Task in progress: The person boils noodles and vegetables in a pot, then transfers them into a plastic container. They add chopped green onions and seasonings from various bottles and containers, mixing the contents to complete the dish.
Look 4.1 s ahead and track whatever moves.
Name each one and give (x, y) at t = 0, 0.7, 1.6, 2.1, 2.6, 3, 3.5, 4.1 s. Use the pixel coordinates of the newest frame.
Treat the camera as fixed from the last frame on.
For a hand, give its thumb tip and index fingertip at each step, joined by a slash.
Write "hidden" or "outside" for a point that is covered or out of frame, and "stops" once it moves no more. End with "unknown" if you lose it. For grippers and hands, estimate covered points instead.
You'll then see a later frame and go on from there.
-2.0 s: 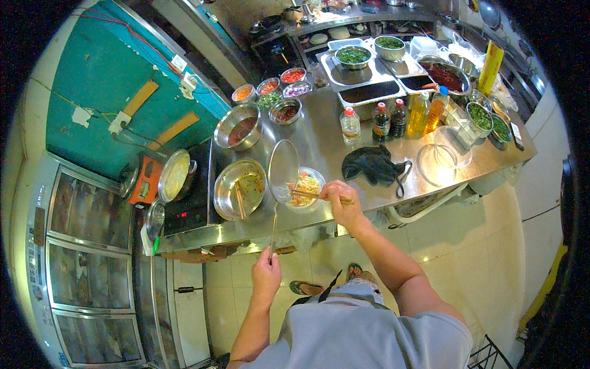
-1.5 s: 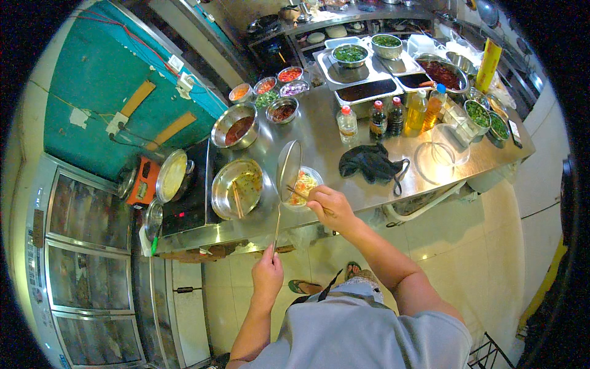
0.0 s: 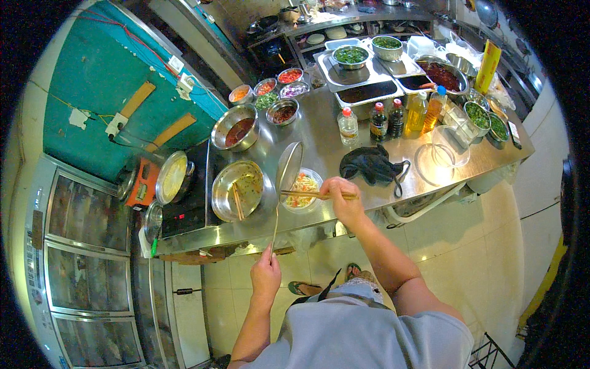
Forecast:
long-handled mesh strainer: (289, 170) (289, 173) (252, 173) (275, 173) (283, 169) (272, 173) (249, 188) (230, 188)
pair of wooden chopsticks: (315, 195) (317, 186) (308, 188) (317, 177) (330, 179) (330, 166) (338, 154) (302, 151)
left hand: (274, 257)/(271, 244) (273, 257)/(270, 245) (259, 254)/(255, 245) (267, 255)/(264, 245) (271, 254)/(267, 241) (271, 255)/(267, 244) (272, 266)/(272, 259) (261, 275)/(260, 266)
right hand: (329, 182)/(326, 194) (323, 175)/(324, 181) (307, 181)/(312, 182) (320, 164)/(327, 173) (353, 159)/(348, 174) (349, 143)/(344, 158) (367, 133)/(360, 144) (289, 137)/(302, 144)

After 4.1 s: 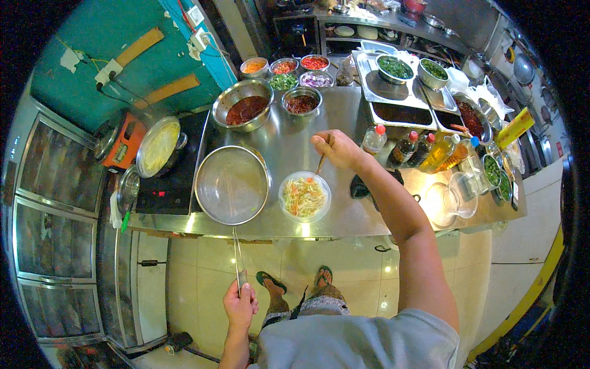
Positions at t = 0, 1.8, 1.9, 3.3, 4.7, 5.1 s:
long-handled mesh strainer: (232, 186) (123, 191) (123, 191) (129, 194) stops
pair of wooden chopsticks: (322, 159) (142, 199) (142, 193) (172, 125) (172, 144) (210, 149)
left hand: (247, 285)/(247, 273) (126, 231)/(127, 232) (126, 232)/(127, 234) (180, 295)/(184, 297) (182, 293)/(186, 296) (183, 298)/(186, 299)
right hand: (312, 140)/(323, 150) (137, 200)/(142, 204) (133, 193)/(138, 197) (150, 113)/(164, 115) (150, 127)/(163, 135) (206, 140)/(201, 146)

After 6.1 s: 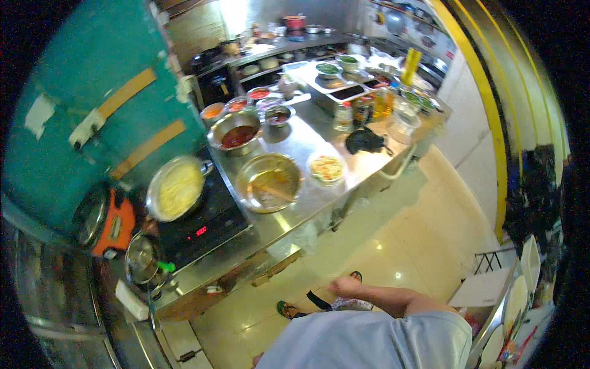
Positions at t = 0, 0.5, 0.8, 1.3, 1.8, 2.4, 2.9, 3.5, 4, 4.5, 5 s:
clear plastic bowl: (402, 126) (402, 126) (402, 126) (402, 126) (402, 126) (402, 126) (402, 126) (402, 126) (401, 125) (405, 122) (409, 111)
small white seasoning spoon: hidden hidden hidden hidden hidden hidden (390, 114) (390, 114) (392, 110) (397, 113) (401, 108)
left hand: (261, 347)/(261, 349) (346, 245)/(344, 246) (402, 201)/(401, 202) (399, 137)/(399, 143) (392, 135)/(392, 139) (400, 219)/(403, 220) (393, 162)/(394, 165) (397, 143)/(398, 146) (399, 139)/(401, 141) (401, 134)/(400, 135) (406, 122)/(402, 124)
right hand: (326, 293)/(333, 293) (393, 299)/(391, 299) (414, 283)/(411, 287) (446, 200)/(444, 205) (427, 141)/(427, 142) (431, 102)/(430, 101) (435, 96)/(433, 92) (411, 108)/(405, 103) (398, 106)/(398, 107) (399, 108)/(399, 109) (405, 99)/(404, 100)

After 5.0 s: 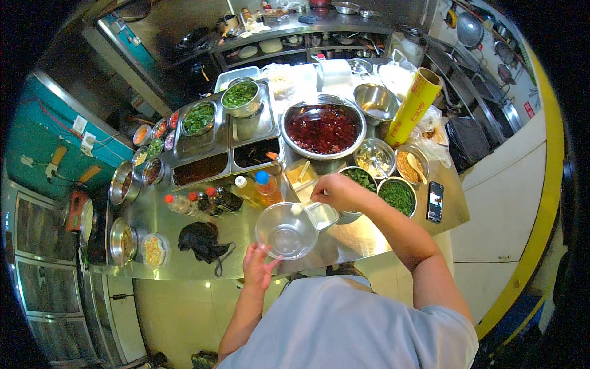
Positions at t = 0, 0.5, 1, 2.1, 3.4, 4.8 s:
clear plastic bowl: (287, 231) (283, 234) (284, 228) (285, 236) (326, 190) (270, 241)
blue-capped amber oil bottle: (269, 189) (269, 189) (269, 189) (269, 189) (269, 189) (281, 187)
small white seasoning spoon: (302, 206) hidden hidden (313, 197) hidden hidden
small yellowish seasoning spoon: (302, 173) (298, 177) (296, 198) (303, 173) hidden hidden
left hand: (263, 248)/(260, 245) (260, 252)/(256, 251) (261, 245)/(258, 242) (261, 253)/(258, 249) (301, 204)/(295, 200) (265, 193)/(247, 178)
right hand: (319, 194)/(320, 193) (305, 178)/(307, 178) (313, 191)/(315, 189) (330, 205)/(334, 205) (335, 182)/(333, 173) (269, 196)/(281, 179)

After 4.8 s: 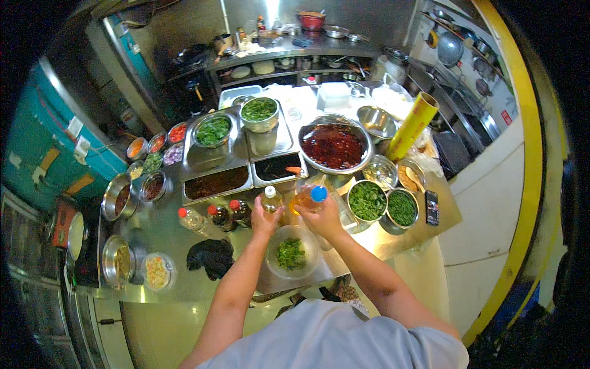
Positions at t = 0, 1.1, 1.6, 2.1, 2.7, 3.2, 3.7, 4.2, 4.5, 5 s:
white-capped yellow oil bottle: (271, 202) (239, 240) (235, 252) (254, 256) (269, 204) stops
blue-capped amber oil bottle: (310, 198) (338, 211) (331, 220) (318, 244) (298, 188) (290, 198) stops
red-capped dark sauce bottle with orange label: (222, 219) (222, 219) (222, 219) (222, 219) (222, 219) (222, 219) (216, 216) (268, 243) (265, 218) (275, 249)
red-capped dark sauce bottle: (242, 213) (242, 213) (242, 213) (242, 213) (242, 213) (242, 213) (239, 210) (334, 259) (343, 227) (347, 226)
left hand: (283, 207)/(263, 193) (263, 242)/(260, 235) (263, 250)/(260, 242) (266, 258)/(250, 232) (284, 205)/(265, 192) (241, 234)/(222, 227) (231, 219)/(214, 206) (261, 256)/(268, 233) (277, 241)/(279, 232) (262, 261)/(266, 242)
right hand: (298, 208)/(308, 191) (311, 234)/(308, 227) (305, 241)/(303, 234) (327, 252)/(324, 237) (286, 192)/(297, 174) (269, 231)/(278, 209) (235, 221)/(247, 197) (325, 271)/(331, 251) (330, 259)/(324, 243) (335, 253)/(332, 236)

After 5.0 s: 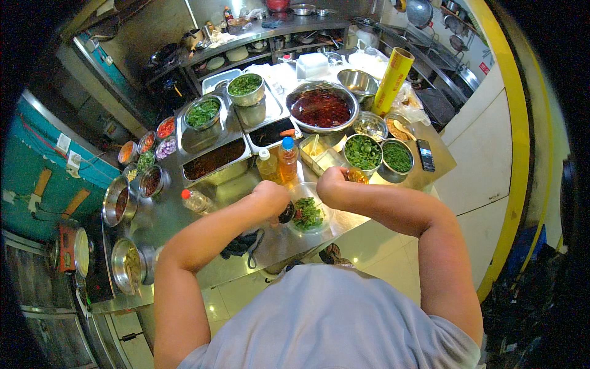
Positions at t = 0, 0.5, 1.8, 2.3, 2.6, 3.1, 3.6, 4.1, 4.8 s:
red-capped dark sauce bottle with orange label: (283, 211) (232, 199) (221, 186) stops
red-capped dark sauce bottle: (348, 177) (272, 182) (242, 179) stops
red-capped clear bottle: (197, 202) (197, 202) (264, 205) (291, 201) (288, 208) (289, 207) (227, 212) (205, 205) (205, 205)
left hand: (273, 226)/(273, 207) (250, 203)/(234, 188) (265, 221)/(259, 197) (281, 217)/(279, 201) (281, 225)/(277, 204) (284, 224)/(278, 203) (243, 217)/(223, 199) (218, 222)/(195, 225) (291, 242)/(289, 243)
right hand: (342, 205)/(336, 190) (266, 194)/(269, 170) (334, 220)/(331, 218) (345, 232)/(343, 238) (324, 250)/(320, 248) (218, 245)/(215, 231) (261, 278)/(255, 261) (292, 137)/(298, 128) (299, 134)/(298, 130)

